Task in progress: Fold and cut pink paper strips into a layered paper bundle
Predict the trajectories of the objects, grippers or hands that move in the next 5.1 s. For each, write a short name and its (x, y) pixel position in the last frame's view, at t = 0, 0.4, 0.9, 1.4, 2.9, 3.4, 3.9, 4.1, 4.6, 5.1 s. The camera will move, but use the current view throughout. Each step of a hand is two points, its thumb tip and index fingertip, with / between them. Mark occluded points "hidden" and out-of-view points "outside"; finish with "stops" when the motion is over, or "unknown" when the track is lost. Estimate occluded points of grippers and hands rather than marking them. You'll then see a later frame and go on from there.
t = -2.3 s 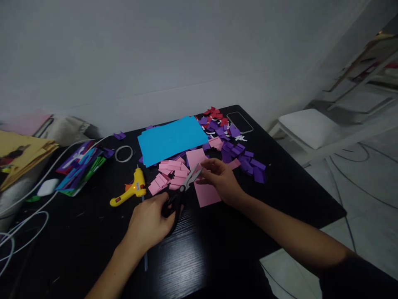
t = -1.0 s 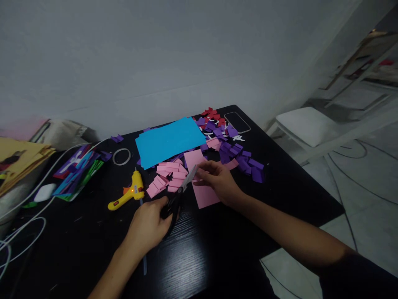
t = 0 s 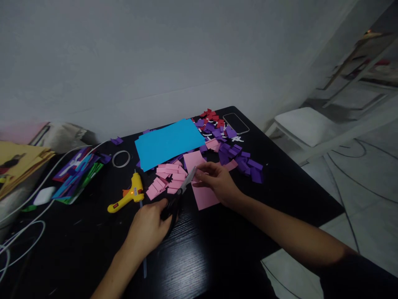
small folded pink paper strip: (193, 174) (193, 173) (194, 173) (194, 173) (184, 210) (184, 207) stops
left hand: (173, 210)/(166, 219) (173, 209)/(166, 219) (172, 209)/(165, 218) (171, 209)/(164, 219) (180, 205)/(180, 211) (183, 205)/(182, 215) (182, 204)/(182, 215) (182, 204)/(182, 215) (182, 204)/(181, 212) (181, 205)/(179, 213)
right hand: (196, 173)/(198, 170) (196, 173)/(198, 170) (196, 172)/(198, 170) (196, 172)/(198, 170) (182, 210)/(182, 196) (183, 205)/(184, 194) (183, 205)/(184, 195) (182, 204)/(184, 195) (181, 212)/(182, 198) (181, 207)/(183, 195)

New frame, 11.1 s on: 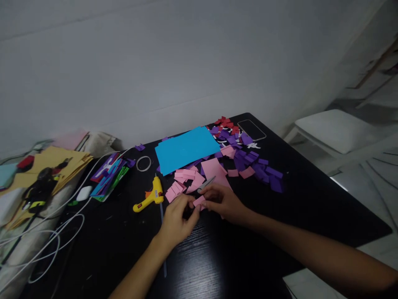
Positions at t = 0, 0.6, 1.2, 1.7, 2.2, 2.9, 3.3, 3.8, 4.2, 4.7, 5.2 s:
left hand: (198, 206)/(196, 207) (202, 204)/(201, 211) (201, 206)/(202, 213) (200, 206)/(200, 215) (200, 204)/(200, 215) (204, 208)/(202, 215) (205, 208)/(204, 214) (201, 203)/(198, 208) (202, 206)/(198, 212) (197, 206)/(194, 210) (200, 208)/(195, 213)
right hand: (201, 205)/(201, 195) (202, 203)/(203, 191) (201, 207)/(203, 193) (202, 205)/(203, 192) (202, 204)/(203, 194) (203, 204)/(203, 197) (201, 202)/(202, 196) (203, 202)/(203, 193) (201, 209)/(201, 199) (202, 209)/(203, 206) (204, 213)/(204, 214)

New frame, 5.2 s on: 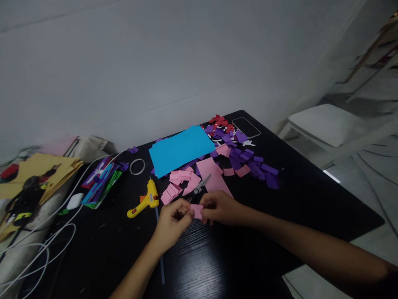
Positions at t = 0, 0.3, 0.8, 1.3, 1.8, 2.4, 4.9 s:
small folded pink paper strip: (197, 211) (195, 208) (197, 212) (197, 207) (197, 201) (200, 195) (198, 196)
left hand: (196, 210)/(191, 216) (195, 207)/(189, 213) (201, 213)/(196, 216) (196, 211)/(192, 215) (191, 207)/(191, 211) (142, 208)/(144, 194) unknown
right hand: (200, 215)/(200, 216) (200, 211)/(201, 210) (197, 214)/(201, 214) (199, 206)/(202, 207) (197, 200)/(197, 198) (201, 193)/(202, 192) (196, 197)/(195, 195)

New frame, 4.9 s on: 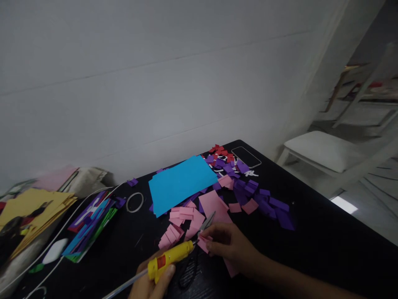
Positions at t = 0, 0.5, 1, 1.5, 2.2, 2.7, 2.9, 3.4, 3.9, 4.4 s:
small folded pink paper strip: (204, 243) (204, 242) (202, 240) (201, 243) (203, 236) (206, 239) (205, 243) (206, 254) (197, 251) (200, 254)
yellow hot glue gun: hidden hidden (166, 266) (170, 267) (169, 268) (145, 242) (143, 243) (143, 249) stops
right hand: (201, 245)/(200, 240) (201, 248)/(201, 240) (203, 242)/(200, 236) (203, 248)/(199, 237) (206, 241)/(202, 231) (207, 233)/(205, 233) (206, 239)/(204, 237) (203, 265)/(204, 246) (203, 263)/(202, 239) (202, 263)/(206, 264)

